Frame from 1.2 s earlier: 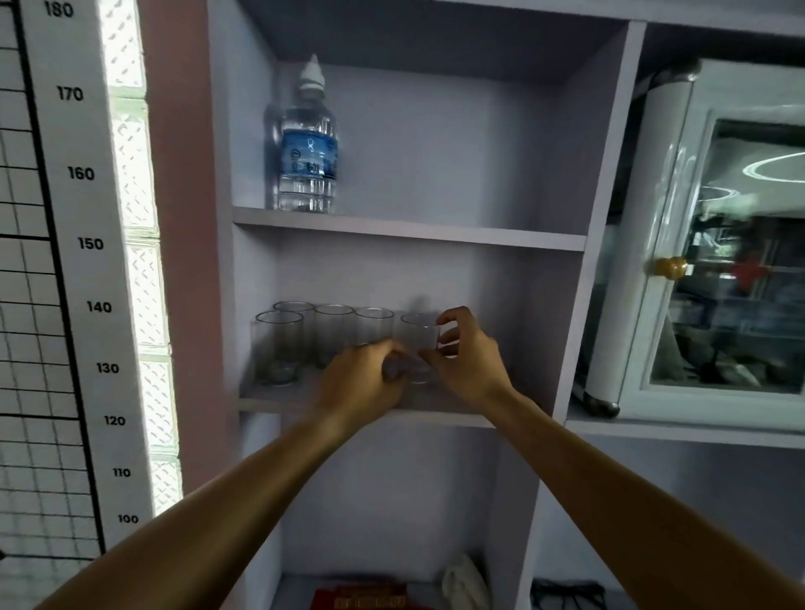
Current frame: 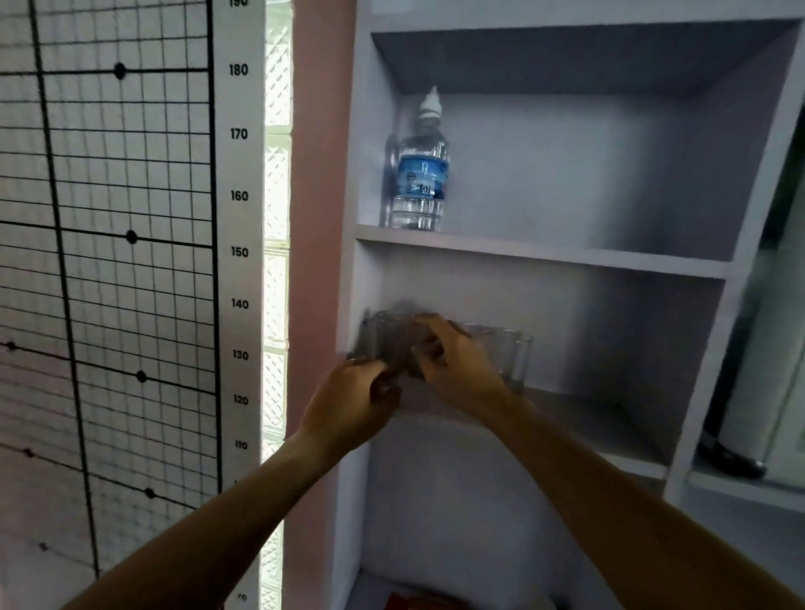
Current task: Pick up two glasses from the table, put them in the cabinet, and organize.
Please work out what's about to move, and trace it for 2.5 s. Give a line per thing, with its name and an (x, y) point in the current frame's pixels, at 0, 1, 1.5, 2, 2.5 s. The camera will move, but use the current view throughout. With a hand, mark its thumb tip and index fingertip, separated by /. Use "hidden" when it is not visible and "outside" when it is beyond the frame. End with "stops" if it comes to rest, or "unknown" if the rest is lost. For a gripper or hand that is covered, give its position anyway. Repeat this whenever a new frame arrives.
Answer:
clear drinking glass: (400, 347) (520, 377) (554, 375) (552, 370) (546, 364)
left hand: (394, 381)/(388, 394) (546, 401)/(511, 370) (550, 410)/(542, 377) (545, 408)/(548, 377) (487, 380)/(477, 331)
right hand: (413, 350)/(409, 324) (545, 372)/(545, 369) (564, 374)/(572, 350) (557, 368)/(566, 345) (518, 385)/(530, 331)

